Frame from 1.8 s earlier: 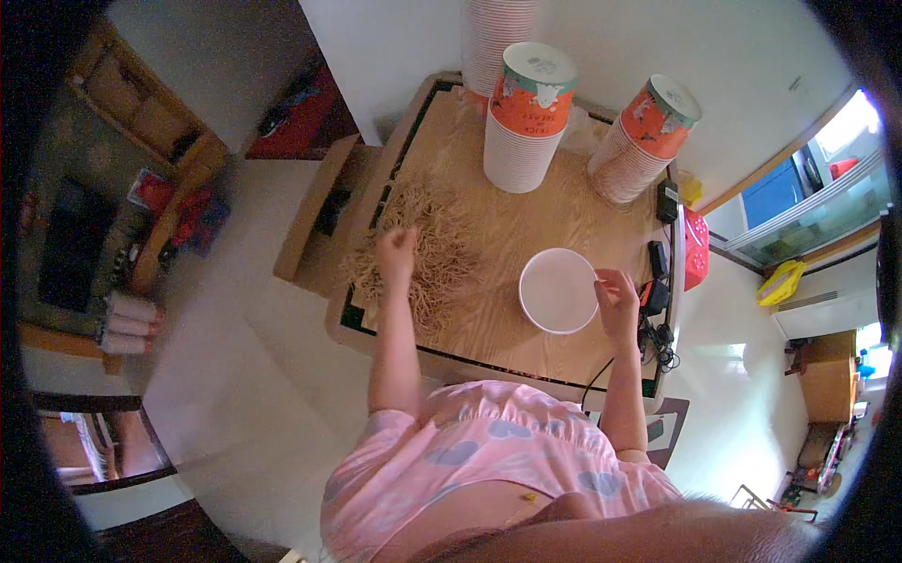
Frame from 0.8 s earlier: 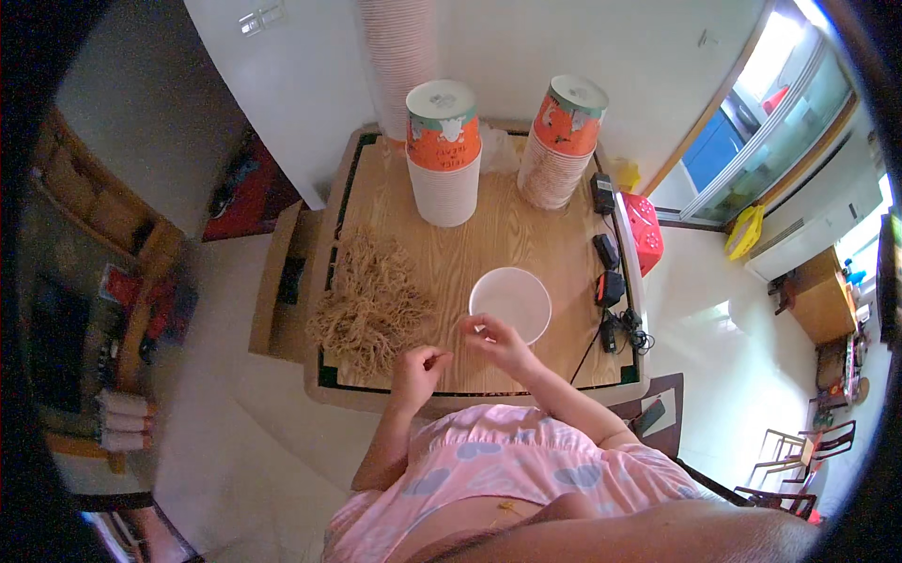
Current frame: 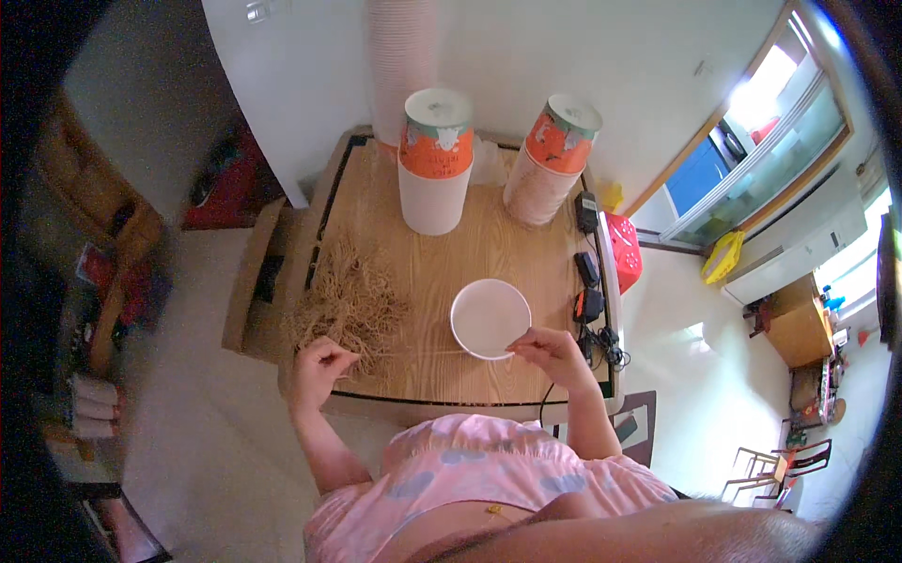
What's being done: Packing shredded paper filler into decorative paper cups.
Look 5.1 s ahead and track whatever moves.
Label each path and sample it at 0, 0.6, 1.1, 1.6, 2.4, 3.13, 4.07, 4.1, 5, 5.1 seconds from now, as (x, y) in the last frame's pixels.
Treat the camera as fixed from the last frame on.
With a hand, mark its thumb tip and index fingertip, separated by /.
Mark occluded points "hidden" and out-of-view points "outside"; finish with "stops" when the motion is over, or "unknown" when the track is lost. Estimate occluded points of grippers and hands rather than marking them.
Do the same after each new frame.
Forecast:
single strand of brown paper twine: (430, 353) (480, 355) (481, 351) (490, 346) (474, 343) (443, 326) (452, 327) stops
left hand: (353, 357)/(349, 356) (492, 367)/(491, 341) (481, 355)/(479, 345) (486, 348)/(484, 346) (478, 343)/(474, 341) (444, 328)/(441, 328) (452, 330)/(450, 328) stops
right hand: (516, 351)/(510, 348) (494, 358)/(490, 354) (491, 347)/(494, 353) (499, 344)/(500, 344) (547, 256)/(541, 247) (586, 127)/(585, 122) (583, 138)/(579, 127) (582, 139)/(577, 128) (584, 126)/(581, 125) (585, 129)/(583, 128)

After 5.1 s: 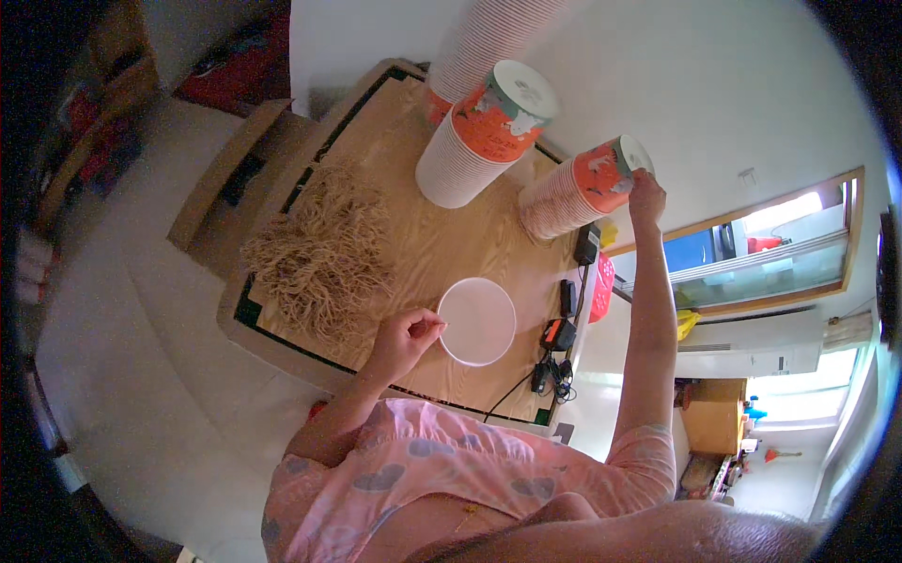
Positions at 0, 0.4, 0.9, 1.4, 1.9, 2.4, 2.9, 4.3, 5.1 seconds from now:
orange and green paper cup with white inside: (476, 321) (476, 321) (456, 346) (437, 349) (437, 349) (434, 347) (435, 347) (441, 360) (454, 376)
single strand of brown paper twine: (441, 325) (449, 330) (472, 321) (459, 331) (464, 330) (466, 329) (467, 328) (469, 319) (475, 325)
left hand: (442, 327)/(438, 325) (448, 333)/(445, 330) (472, 323)/(467, 321) (456, 330)/(450, 328) (461, 330)/(455, 328) (463, 327)/(457, 324) (463, 329)/(456, 326) (462, 314)/(459, 315) (473, 326)/(468, 322)
right hand: (638, 179)/(636, 176) (619, 189)/(629, 172) (493, 324)/(490, 317) (476, 350)/(479, 334) (476, 348)/(477, 335) (476, 330)/(469, 326) (473, 325)/(468, 327) (481, 318)/(479, 318) (485, 318)/(480, 322)

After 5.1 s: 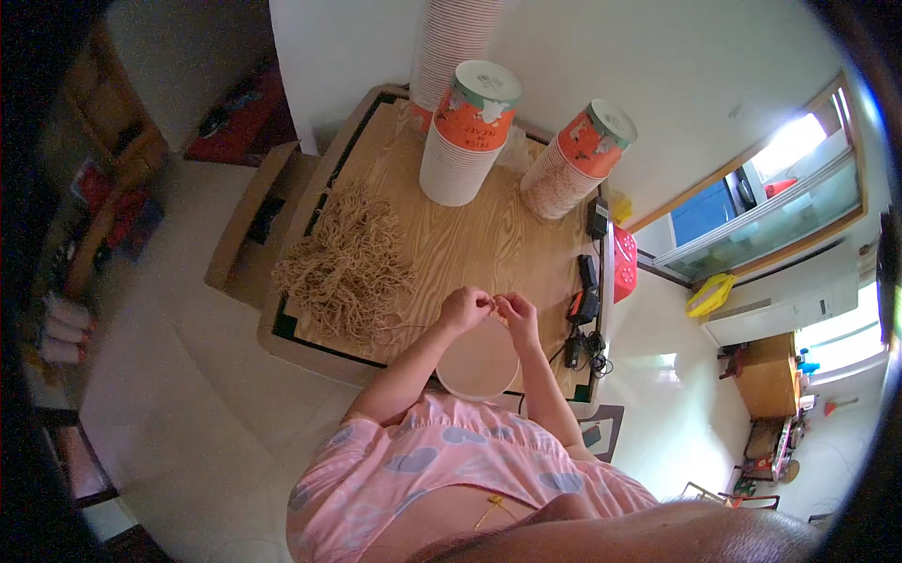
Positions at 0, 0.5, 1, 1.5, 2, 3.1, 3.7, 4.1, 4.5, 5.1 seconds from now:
right hand: (501, 297)/(498, 301) (497, 295)/(499, 307) (485, 319)/(490, 312) (496, 309)/(498, 308) (493, 309)/(497, 307) (498, 309)/(499, 306) (500, 308)/(499, 306) (505, 305)/(505, 310) (497, 309)/(496, 315) (496, 312)/(495, 314)

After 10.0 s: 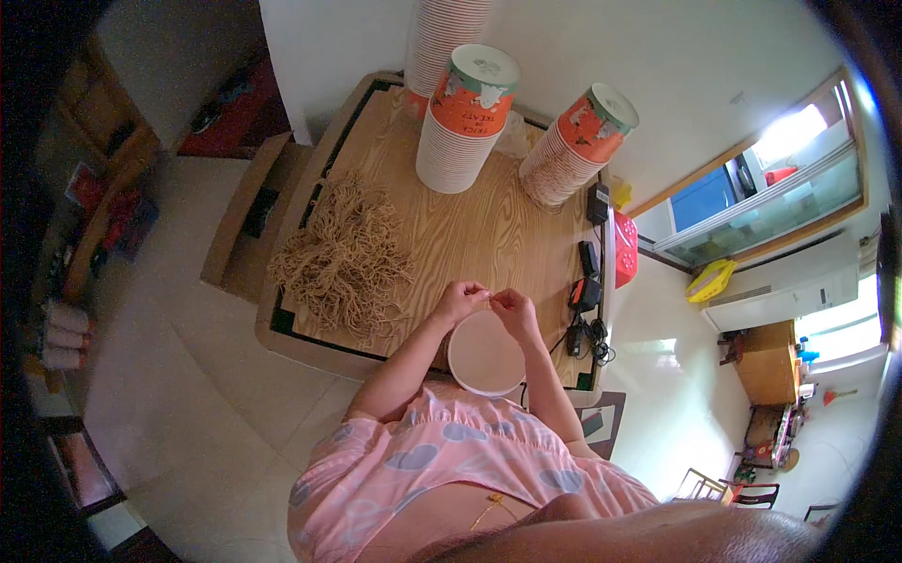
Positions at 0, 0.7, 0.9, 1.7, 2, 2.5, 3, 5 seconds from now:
left hand: (487, 294)/(487, 296) (490, 302)/(493, 295) (489, 304)/(491, 295) (486, 299)/(480, 295) (486, 294)/(481, 293) (490, 288)/(489, 290) (486, 283)/(483, 283) (481, 273)/(479, 274)

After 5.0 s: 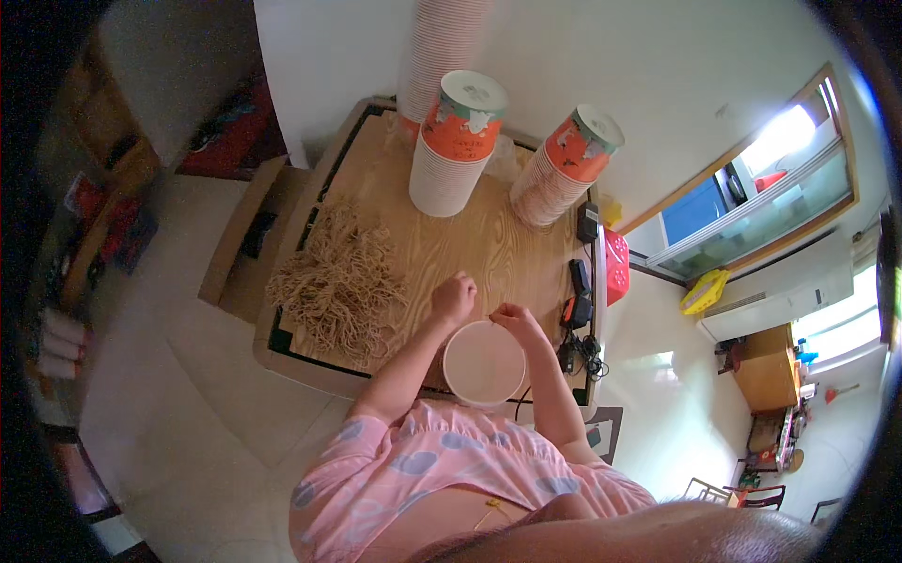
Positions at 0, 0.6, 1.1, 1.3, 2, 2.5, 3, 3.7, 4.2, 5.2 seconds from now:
single strand of brown paper twine: (478, 304) (492, 321) (491, 322) (490, 321) (481, 320) (489, 333) (488, 344) stops
left hand: (476, 292)/(474, 294) (479, 318)/(488, 306) (486, 318)/(487, 317) (489, 315)/(489, 313) (474, 313)/(472, 312) (478, 330)/(482, 327) (481, 339)/(479, 337) stops
right hand: (493, 315)/(495, 318) (502, 332)/(506, 328) (498, 329)/(498, 331) (495, 319)/(493, 327) (491, 329)/(491, 333) (495, 342)/(498, 338) (497, 353)/(502, 343) stops

